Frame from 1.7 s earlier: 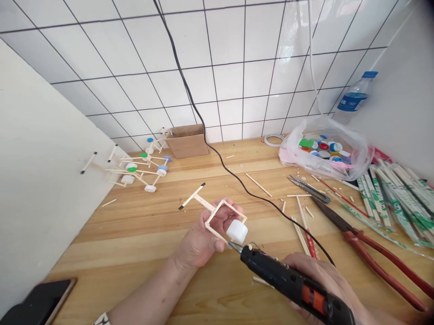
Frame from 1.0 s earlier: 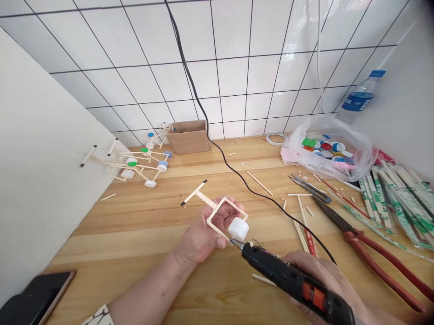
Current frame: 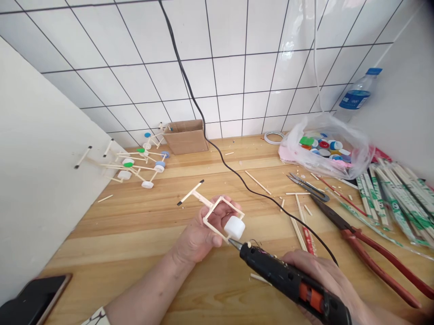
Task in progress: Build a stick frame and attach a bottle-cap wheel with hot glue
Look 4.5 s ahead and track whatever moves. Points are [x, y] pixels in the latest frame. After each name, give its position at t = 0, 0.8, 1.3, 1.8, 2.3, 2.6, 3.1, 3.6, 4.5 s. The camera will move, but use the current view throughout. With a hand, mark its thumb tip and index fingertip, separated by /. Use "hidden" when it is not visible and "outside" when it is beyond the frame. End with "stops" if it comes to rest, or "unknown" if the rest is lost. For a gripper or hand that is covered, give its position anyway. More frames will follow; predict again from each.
black hot glue gun: [292, 283] [293, 286] [291, 288] [292, 289] [292, 288] [291, 288] [299, 290] [295, 242] [289, 247]
left hand: [224, 243]/[230, 200] [218, 238]/[228, 200] [220, 239]/[230, 200] [218, 238]/[229, 200] [218, 240]/[231, 201] [218, 239]/[230, 200] [217, 238]/[228, 200] [211, 236]/[224, 196] [210, 234]/[225, 197]
right hand: [292, 289]/[282, 271] [294, 297]/[284, 272] [294, 305]/[282, 275] [292, 299]/[280, 275] [289, 300]/[282, 275] [289, 302]/[283, 277] [294, 297]/[285, 275] [298, 264]/[287, 240] [294, 268]/[287, 239]

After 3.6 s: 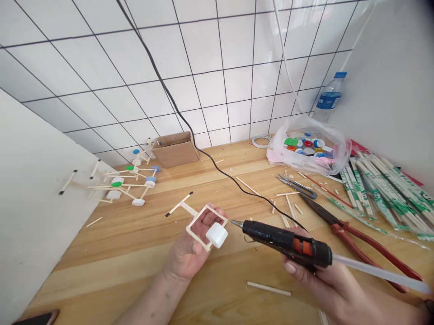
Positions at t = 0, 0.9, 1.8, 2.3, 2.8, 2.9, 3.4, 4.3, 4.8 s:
black hot glue gun: [285, 243] [279, 248] [283, 247] [282, 247] [281, 246] [282, 246] [279, 246] [286, 217] [307, 179]
left hand: [199, 248]/[213, 205] [198, 246]/[214, 207] [200, 247]/[214, 207] [206, 253]/[216, 209] [206, 250]/[215, 207] [203, 249]/[214, 206] [201, 247]/[213, 205] [200, 235]/[209, 201] [215, 249]/[220, 209]
right hand: [289, 265]/[276, 242] [285, 269]/[277, 241] [287, 268]/[278, 244] [288, 266]/[279, 241] [289, 266]/[280, 243] [288, 267]/[280, 242] [285, 266]/[277, 239] [285, 237]/[278, 231] [299, 191]/[295, 189]

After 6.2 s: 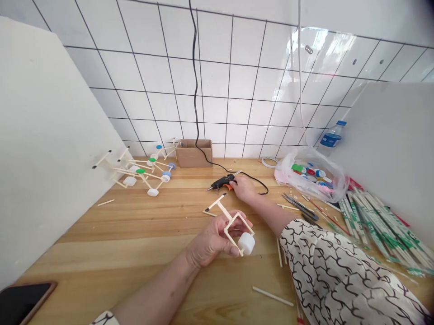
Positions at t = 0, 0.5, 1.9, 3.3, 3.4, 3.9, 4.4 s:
stick frame with white bottle-cap wheel: [234, 223] [232, 225] [243, 242] stops
left hand: [242, 260]/[249, 225] [236, 257]/[243, 218] [246, 286]/[258, 239] stops
right hand: [229, 183]/[231, 179] [256, 184]/[251, 187] [246, 223]/[239, 217] [262, 197]/[266, 203] [270, 187]/[275, 195] [301, 165]/[306, 183] [245, 216]/[242, 207]

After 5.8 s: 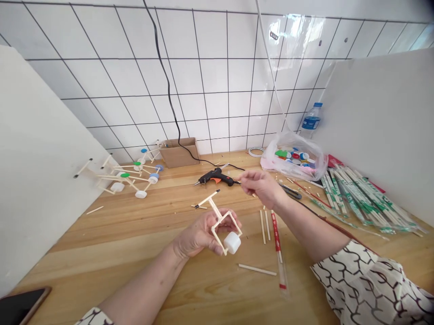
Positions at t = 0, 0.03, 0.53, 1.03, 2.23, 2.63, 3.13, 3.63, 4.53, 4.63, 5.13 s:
right hand: [241, 179]/[242, 179] [237, 184]/[238, 182] [220, 207]/[226, 210] [224, 222]/[217, 230] [244, 173]/[252, 180] [278, 138]/[289, 152] [231, 197]/[228, 190] [225, 193]/[232, 196] [241, 186]/[237, 176] [240, 189]/[237, 178] [234, 185]/[238, 187]

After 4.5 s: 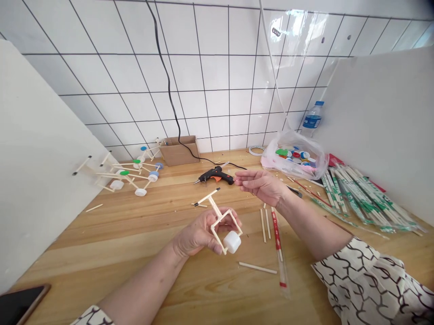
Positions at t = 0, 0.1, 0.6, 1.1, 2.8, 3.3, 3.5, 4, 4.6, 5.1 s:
stick frame with white bottle-cap wheel: [222, 220] [222, 220] [222, 220] [222, 221] hidden [219, 216] [218, 215] [214, 211] stops
right hand: [242, 184]/[238, 175] [241, 187]/[238, 176] [235, 183]/[239, 185] [232, 185]/[238, 193] [219, 220]/[219, 228] [252, 161]/[260, 178] [249, 174]/[249, 175] [268, 180]/[269, 181] [274, 190]/[267, 191] [269, 191]/[270, 195]

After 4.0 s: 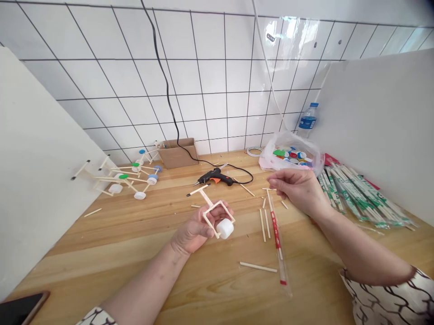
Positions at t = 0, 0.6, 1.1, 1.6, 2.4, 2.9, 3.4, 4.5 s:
right hand: [266, 179]/[267, 181] [272, 190]/[266, 191] [268, 190]/[268, 195] [268, 189]/[260, 192] [274, 202]/[262, 190] [277, 202]/[267, 190] [289, 208]/[282, 212] [256, 225]/[251, 231]

